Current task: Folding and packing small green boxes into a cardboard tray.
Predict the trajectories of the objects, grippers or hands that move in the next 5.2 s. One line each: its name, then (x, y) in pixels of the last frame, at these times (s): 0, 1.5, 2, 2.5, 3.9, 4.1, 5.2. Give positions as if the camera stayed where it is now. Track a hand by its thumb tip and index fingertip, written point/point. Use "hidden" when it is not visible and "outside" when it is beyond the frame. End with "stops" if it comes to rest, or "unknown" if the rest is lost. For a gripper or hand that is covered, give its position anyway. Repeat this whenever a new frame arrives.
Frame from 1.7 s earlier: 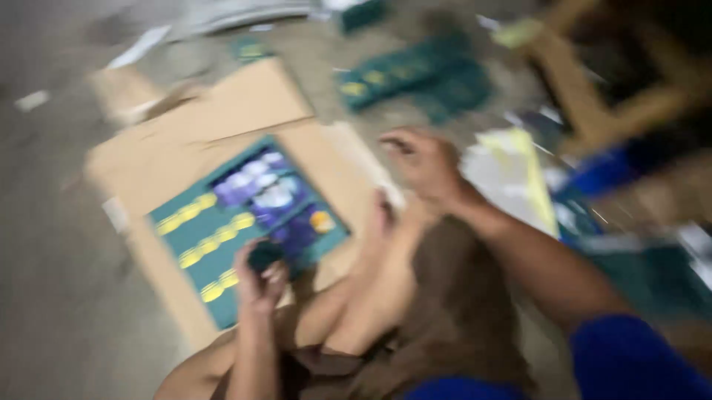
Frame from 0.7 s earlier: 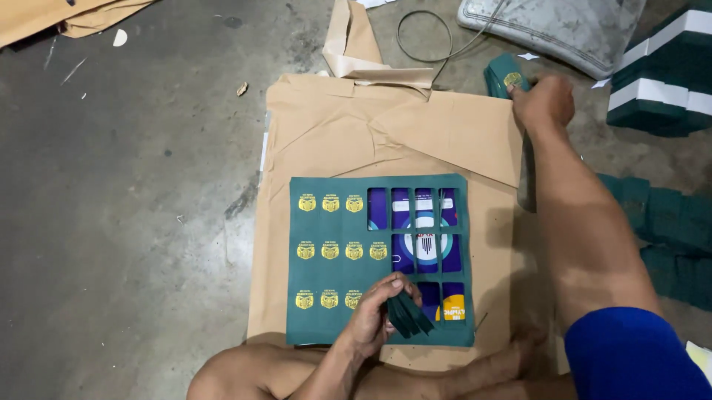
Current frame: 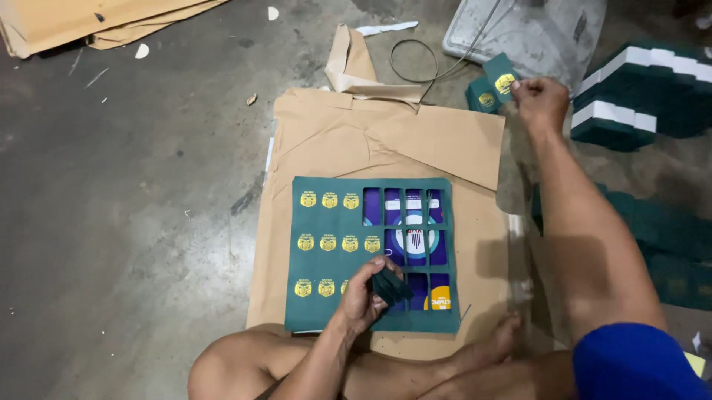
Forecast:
stack of green die-cut cards: (389, 287) (390, 272) (397, 272) (382, 271) (383, 282) stops
single green card with gold logo: (503, 78) (410, 260) hidden hidden hidden hidden hidden
left hand: (380, 261)/(388, 269) (377, 255)/(385, 264) (375, 252)/(386, 259) (375, 250)/(369, 240) (373, 256)/(399, 276) stops
right hand: (515, 82)/(520, 87) (423, 262)/(422, 263) (401, 284)/(406, 259) (388, 290)/(395, 264) (421, 260)/(410, 261) stops

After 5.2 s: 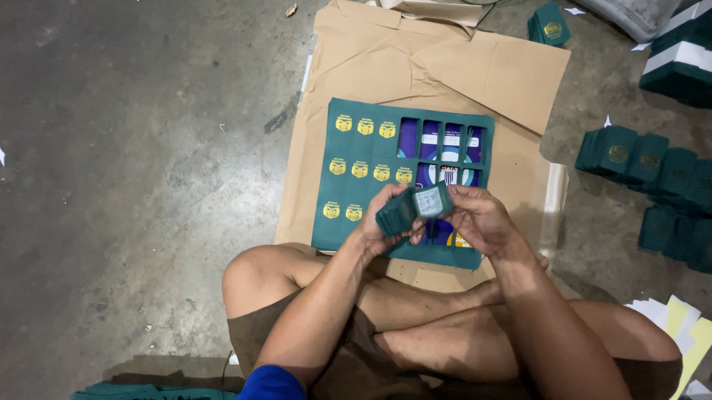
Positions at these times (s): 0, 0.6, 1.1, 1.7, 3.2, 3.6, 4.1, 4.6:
stack of green die-cut cards: (407, 209) (413, 200) (426, 204) (426, 219) (695, 230) (695, 226) (693, 226) (673, 222)
left hand: (402, 183)/(427, 207) (404, 178)/(410, 178) (423, 186)/(429, 188) (447, 240)/(454, 192) (458, 236)/(462, 187) (457, 236)/(462, 190) (449, 233)/(453, 192) (389, 179)/(390, 168)
right hand: (451, 189)/(438, 194) (418, 217)/(419, 206) (422, 222)/(433, 221) (434, 224)/(446, 223) (656, 233)/(680, 232) (656, 237)/(683, 230) (660, 233)/(681, 227) (661, 226)/(683, 219)

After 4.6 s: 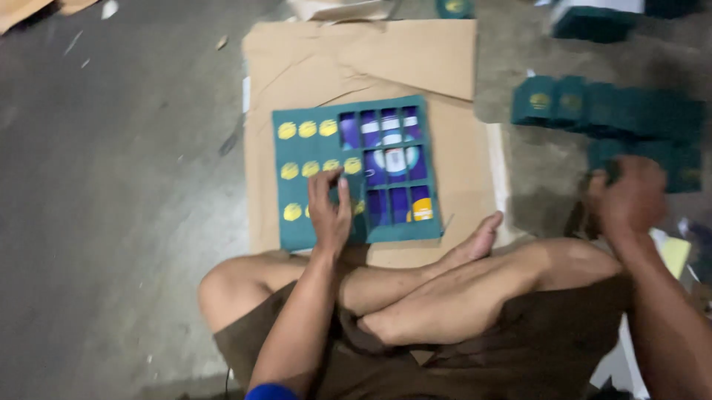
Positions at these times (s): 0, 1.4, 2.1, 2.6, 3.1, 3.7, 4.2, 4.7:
pile of green die-cut sheets: (355, 173) (341, 170) (335, 177) stops
left hand: (342, 181)/(340, 171) (267, 202)/(270, 213) (305, 167)/(303, 158) (307, 166)/(302, 157) (309, 167)/(304, 158) (311, 167)/(307, 162) (311, 165)/(306, 162) (338, 158)/(320, 162)
right hand: (604, 177)/(621, 165) (411, 178)/(423, 164) (345, 174)/(355, 164) (348, 162)/(356, 160) (352, 158)/(350, 162) (353, 142)/(351, 159) (353, 148)/(349, 157) (346, 148)/(340, 153)

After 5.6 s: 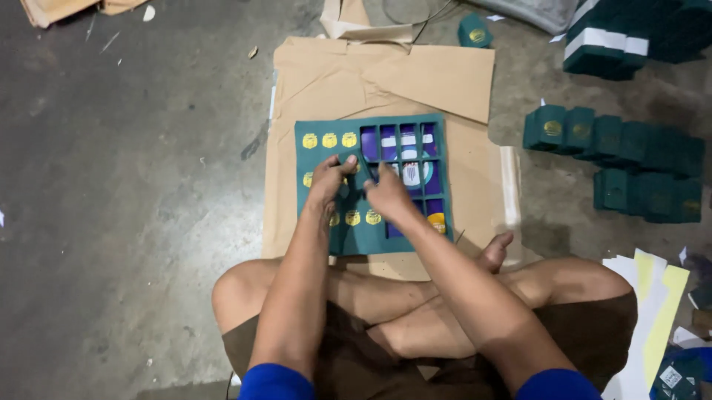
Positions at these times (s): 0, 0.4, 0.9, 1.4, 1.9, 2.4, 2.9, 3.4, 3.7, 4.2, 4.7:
stack of green die-cut cards: (356, 178) (383, 176) (393, 180) (370, 187) (383, 189) (380, 191) (374, 194) (365, 183) (378, 183) (375, 189) (376, 191)
left hand: (354, 158)/(352, 162) (371, 182)/(371, 176) (401, 192)/(361, 156) (356, 172)/(365, 176) (361, 174)/(392, 192) (359, 173)/(396, 194) (360, 174)/(395, 196) (353, 164)/(359, 165) (375, 174)/(374, 158) (360, 174)/(368, 184) (358, 173)/(367, 185)
right hand: (369, 181)/(383, 161) (401, 180)/(408, 146) (391, 187)/(395, 144) (383, 193)/(382, 174) (396, 188)/(393, 188) (405, 176)/(396, 185) (407, 173)/(392, 183) (398, 170)/(385, 171) (395, 186)/(385, 183) (380, 196)/(379, 177) (391, 191)/(387, 186)

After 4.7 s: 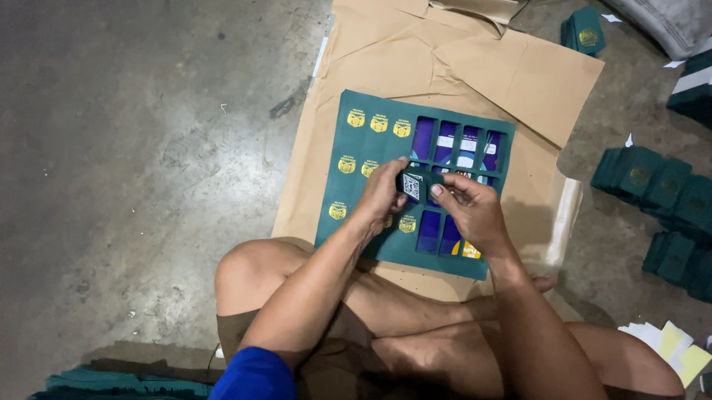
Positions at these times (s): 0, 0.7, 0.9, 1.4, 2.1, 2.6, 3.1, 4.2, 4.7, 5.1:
stack of green die-cut cards: (418, 186) (421, 191) (419, 193) (418, 195) (419, 198) (419, 198) (420, 197) (432, 188) (444, 195) (563, 218)
left hand: (403, 159)/(408, 174) (406, 167)/(410, 187) (406, 169)/(417, 184) (408, 171)/(423, 183) (409, 171)/(426, 183) (410, 170)/(427, 182) (411, 170)/(428, 184) (443, 182)/(441, 163) (464, 223)/(456, 169) (482, 252)/(482, 166)
right hand: (436, 191)/(433, 182) (453, 185)/(443, 182) (457, 186)/(448, 185) (461, 188)/(456, 187) (461, 185)/(451, 188) (462, 188)/(454, 190) (464, 186)/(451, 190) (439, 204)/(436, 199) (445, 216)/(455, 211) (557, 248)/(572, 245)

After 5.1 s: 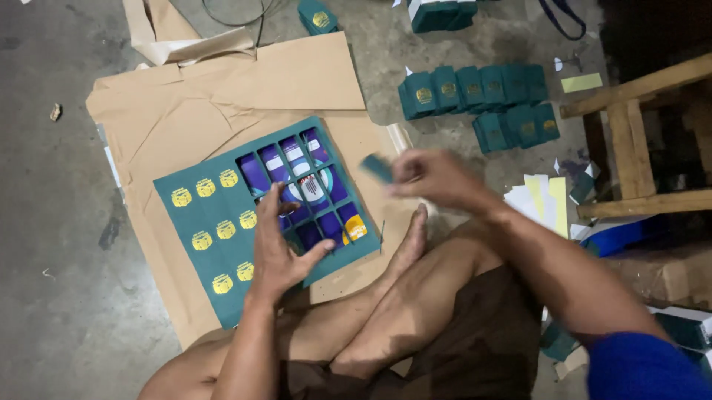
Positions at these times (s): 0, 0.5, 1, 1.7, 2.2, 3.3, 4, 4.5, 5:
stack of green die-cut cards: (378, 169) (506, 118) (500, 117) (488, 119) hidden hidden hidden hidden hidden
stack of green die-cut cards: (267, 261) (267, 261) (267, 261) (267, 261) (267, 261) (267, 261) (258, 244) (257, 252) (253, 256)
left hand: (336, 243)/(274, 182) (317, 224)/(280, 177) (315, 224)/(283, 177) (251, 209)/(238, 188) (208, 211)/(204, 207) (218, 213)/(212, 207) (218, 211)/(213, 206) (217, 211)/(212, 203) (201, 211)/(201, 210)
right hand: (391, 193)/(399, 183) (490, 132)/(506, 126) (487, 135)/(504, 125) (477, 136)/(490, 119) (296, 223)/(290, 204) (277, 226)/(278, 224) (277, 194)/(280, 213) (269, 204)/(269, 213) (260, 206)/(260, 213)

